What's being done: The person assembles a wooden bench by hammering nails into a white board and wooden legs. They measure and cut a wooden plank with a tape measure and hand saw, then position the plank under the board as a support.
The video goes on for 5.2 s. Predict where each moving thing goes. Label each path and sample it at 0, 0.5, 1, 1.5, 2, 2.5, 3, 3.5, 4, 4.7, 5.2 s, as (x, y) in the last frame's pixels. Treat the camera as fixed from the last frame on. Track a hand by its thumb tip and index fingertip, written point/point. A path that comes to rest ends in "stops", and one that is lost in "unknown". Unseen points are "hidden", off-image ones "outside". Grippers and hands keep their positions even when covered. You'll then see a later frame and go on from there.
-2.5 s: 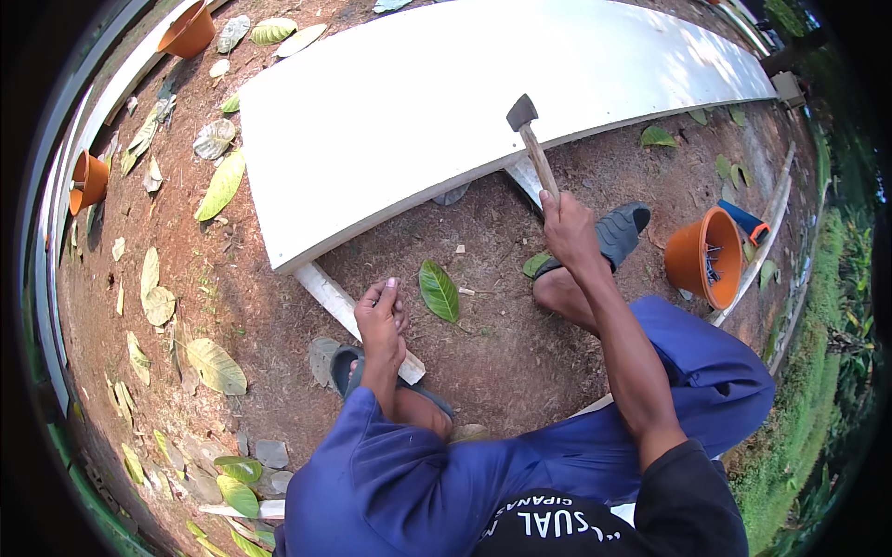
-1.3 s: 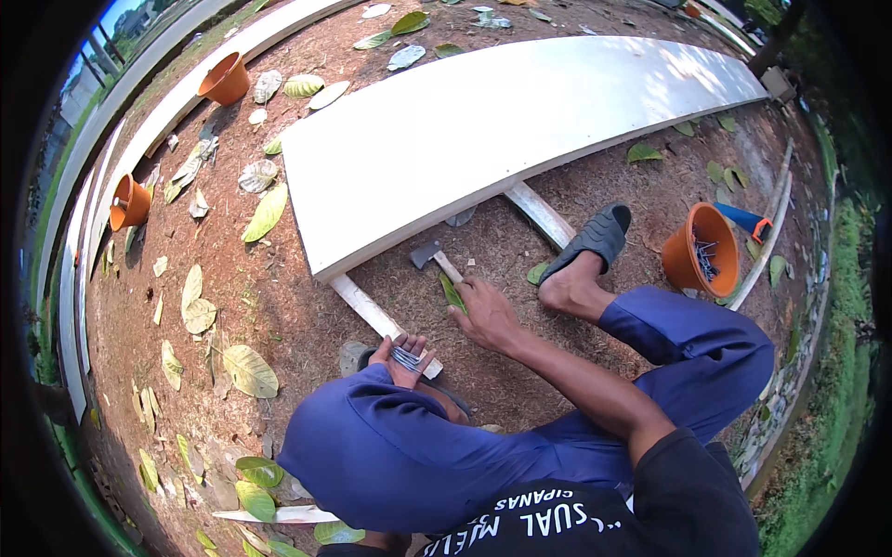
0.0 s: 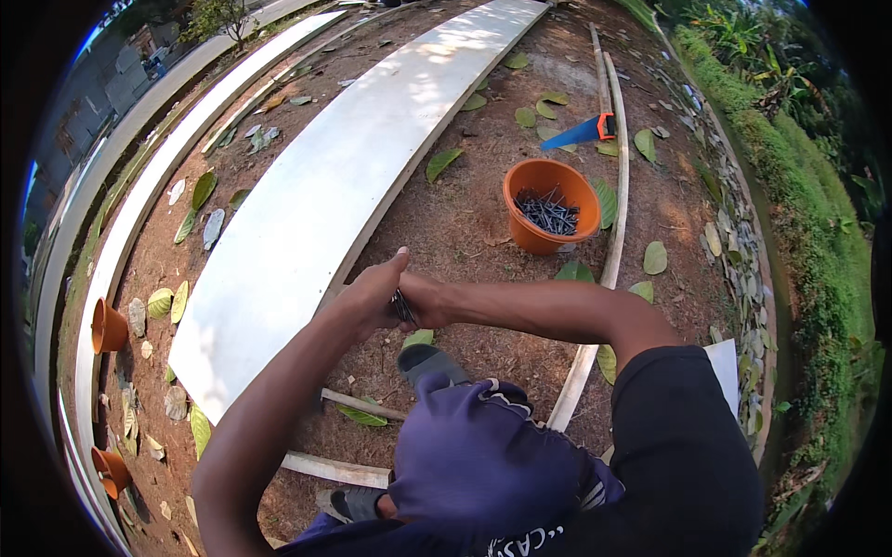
handful of nails: (401, 306) (492, 289) hidden hidden hidden hidden (467, 274) (467, 274) (467, 274) hidden hidden
left hand: (403, 251)/(402, 278) (339, 364)/(347, 382) (346, 443)/(345, 446) (355, 421)/(348, 422) (319, 473)/(325, 467) outside (296, 554)/(297, 550) (247, 350)/(248, 348) (176, 460)/(180, 462) unknown
right hand: (382, 282)/(379, 303) (477, 279)/(478, 286) (477, 265)/(474, 259) (484, 255)/(477, 249) (392, 251)/(390, 248) (350, 350)/(345, 343) (486, 355)/(482, 341) (526, 419)/(538, 388) outside outside (690, 511)/(667, 522)

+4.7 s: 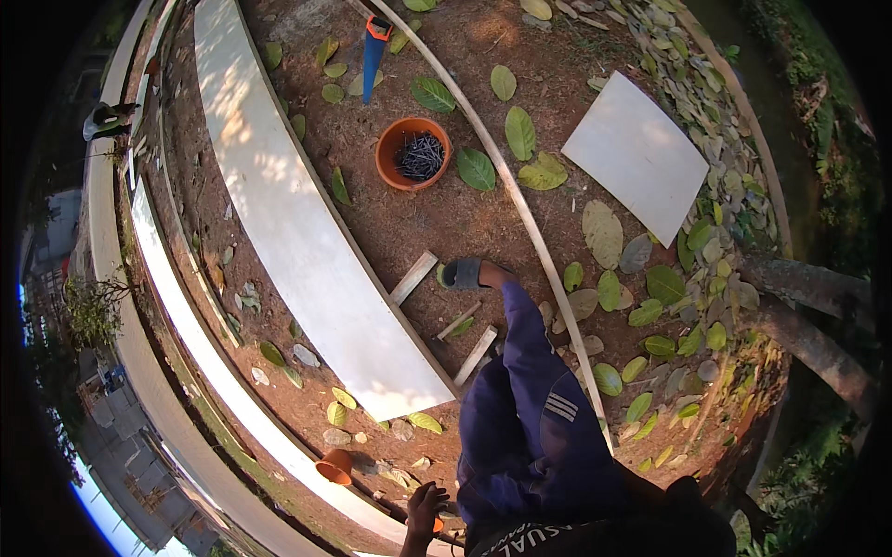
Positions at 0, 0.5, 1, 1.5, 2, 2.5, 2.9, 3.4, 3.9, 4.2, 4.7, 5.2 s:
yellow and black tape measure: hidden hidden hidden hidden hidden hidden (426, 505) (426, 505) (431, 506) (433, 498) (436, 513) (387, 520)
left hand: (432, 484)/(435, 479) (466, 485)/(472, 482) (434, 473)/(446, 462) (494, 453)/(498, 438) (501, 474)/(505, 463) (530, 539)/(537, 528) (476, 540)/(484, 530) (436, 551)/(443, 547) (433, 506)/(436, 506) (433, 497)/(434, 497) (439, 512)/(440, 517) (391, 525)/(385, 519)
right hand: (581, 431)/(575, 433) (621, 271)/(619, 277) (464, 192)/(475, 191) (380, 176)/(396, 171) (390, 252)/(403, 246) (438, 413)/(446, 396) (411, 441)/(416, 426) (409, 533)/(410, 515) outside/(429, 550) outside (420, 544)/(416, 534) (387, 522)/(390, 508)

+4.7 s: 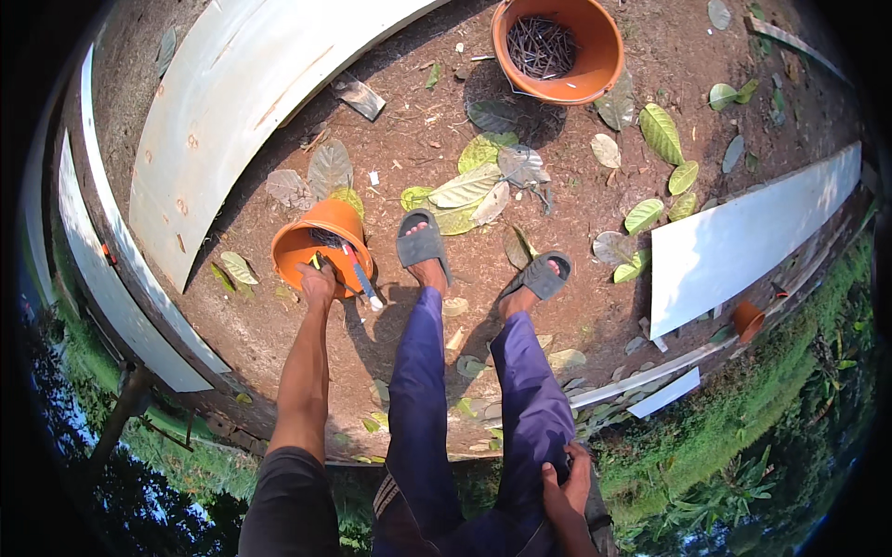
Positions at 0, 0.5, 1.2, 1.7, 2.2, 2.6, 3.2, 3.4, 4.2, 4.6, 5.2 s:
yellow and black tape measure: (318, 260) (525, 343) (660, 357) (675, 306) (567, 287) (564, 266) (557, 252) (559, 252) (557, 257) (557, 263) (617, 262)
left hand: (326, 267)/(307, 266) (516, 367)/(502, 321) (658, 340)/(649, 341) (752, 151)/(743, 155) (677, 207)/(657, 193) (589, 279)/(566, 264) (613, 309)/(591, 302) (605, 328)/(584, 319) (588, 395)/(553, 360) (605, 476)/(553, 465) (681, 208)/(676, 207)
right hand: (545, 469)/(566, 450) (561, 377)/(566, 342) (671, 358)/(665, 340) (600, 292)/(590, 275) (572, 281)/(567, 272) (572, 263)/(564, 256) (567, 249)/(561, 242) (568, 248)/(562, 242) (565, 253)/(559, 249) (565, 258)/(560, 255) (582, 263)/(580, 258)

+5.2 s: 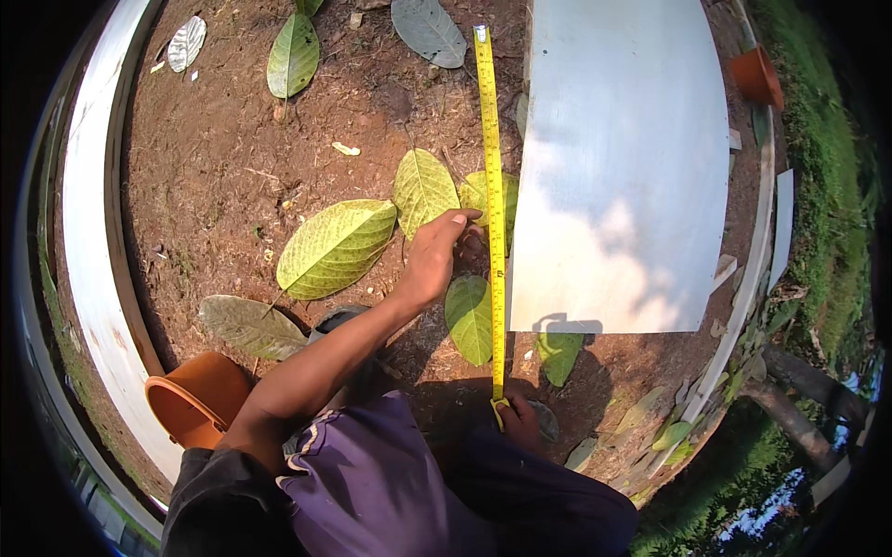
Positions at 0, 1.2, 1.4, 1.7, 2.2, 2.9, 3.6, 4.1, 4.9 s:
yellow and black tape measure: (502, 409) (488, 424) (481, 430) (485, 433) (477, 433) (480, 431) stops
left hand: (473, 230)/(479, 225) (495, 242)/(490, 246) (508, 239)/(502, 244) (515, 239)/(510, 245) (515, 238)/(510, 243) (512, 238)/(509, 239) (512, 238)/(510, 243) (517, 224)/(518, 224) (517, 225)/(517, 225)
right hand: (501, 407)/(498, 399) (496, 419)/(493, 410) (489, 430)/(487, 422) (490, 436)/(488, 429) (477, 442)/(479, 426) (492, 424)/(486, 415) stops

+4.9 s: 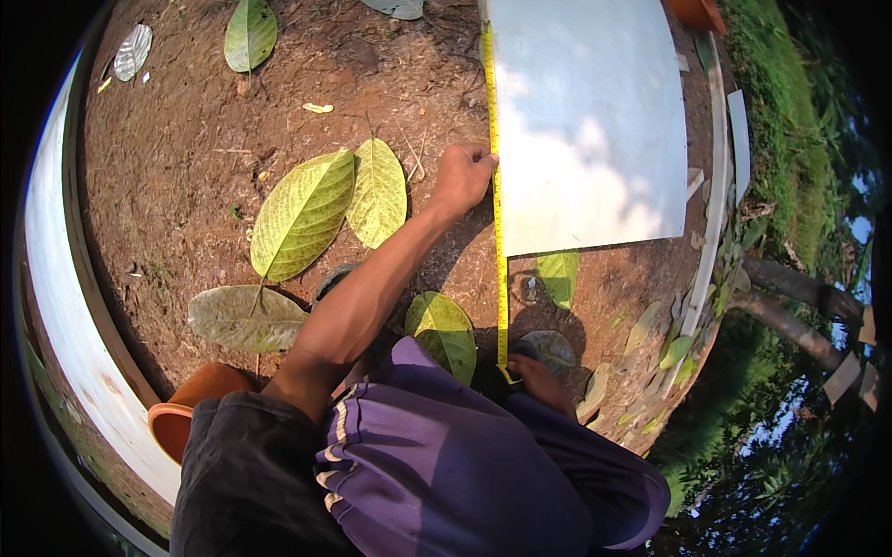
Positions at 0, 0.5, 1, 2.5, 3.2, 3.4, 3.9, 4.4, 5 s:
yellow and black tape measure: (509, 373) (508, 373) (510, 372) (510, 370) (639, 401) (736, 446) (822, 409) (857, 305) (832, 137)
left hand: (497, 159)/(495, 161) (496, 156)/(496, 160) (497, 157)/(496, 159) (484, 156)/(488, 164) (596, 207)/(592, 217) (806, 327)/(799, 331) (834, 395)/(822, 393) (859, 278)/(855, 282) (827, 110)/(825, 113)
right hand: (511, 364)/(502, 358) (512, 363)/(502, 359) (514, 362)/(502, 360) (494, 374)/(489, 370) (617, 407)/(617, 399) (716, 442)/(709, 429) (829, 402)/(819, 399) (863, 294)/(853, 290) (845, 228)/(836, 228)

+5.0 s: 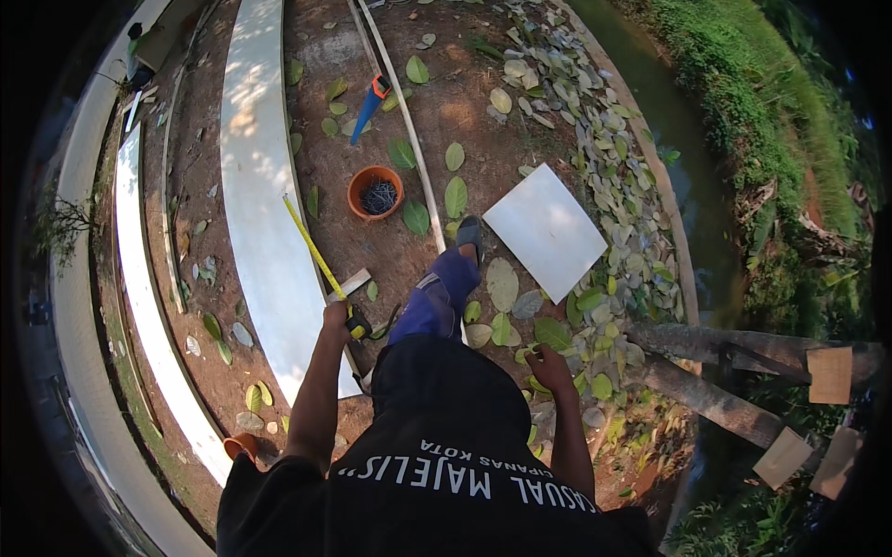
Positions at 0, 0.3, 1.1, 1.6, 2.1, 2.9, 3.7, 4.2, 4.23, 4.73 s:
yellow and black tape measure: (355, 326) (392, 294) (422, 133) (484, 49) (503, 30) (433, 118) (432, 113) (413, 127) stops
blue hand saw with orange handle: (369, 107) (369, 107) (369, 107) (369, 107) (369, 107) (367, 108) (342, 107) stops
narrow wooden plank: (364, 36) (364, 36) (364, 36) (364, 36) (364, 36) (364, 36) (369, 32) (383, 29) (383, 29) (385, 45)
left hand: (351, 301)/(355, 303) (392, 287)/(393, 292) (432, 117)/(436, 125) (471, 46)/(478, 47) (494, 27)/(500, 27) (421, 122)/(424, 120) (421, 114)/(424, 112) (396, 130)/(398, 130) (395, 130)/(396, 131) (394, 132)/(391, 136)
right hand: (525, 355)/(535, 350) (535, 267)/(543, 269) (516, 59)/(531, 65) outside outside (369, 90)/(368, 91) (375, 68)/(372, 69) (395, 70)/(392, 70) (399, 73)/(395, 74) (414, 101)/(407, 103)

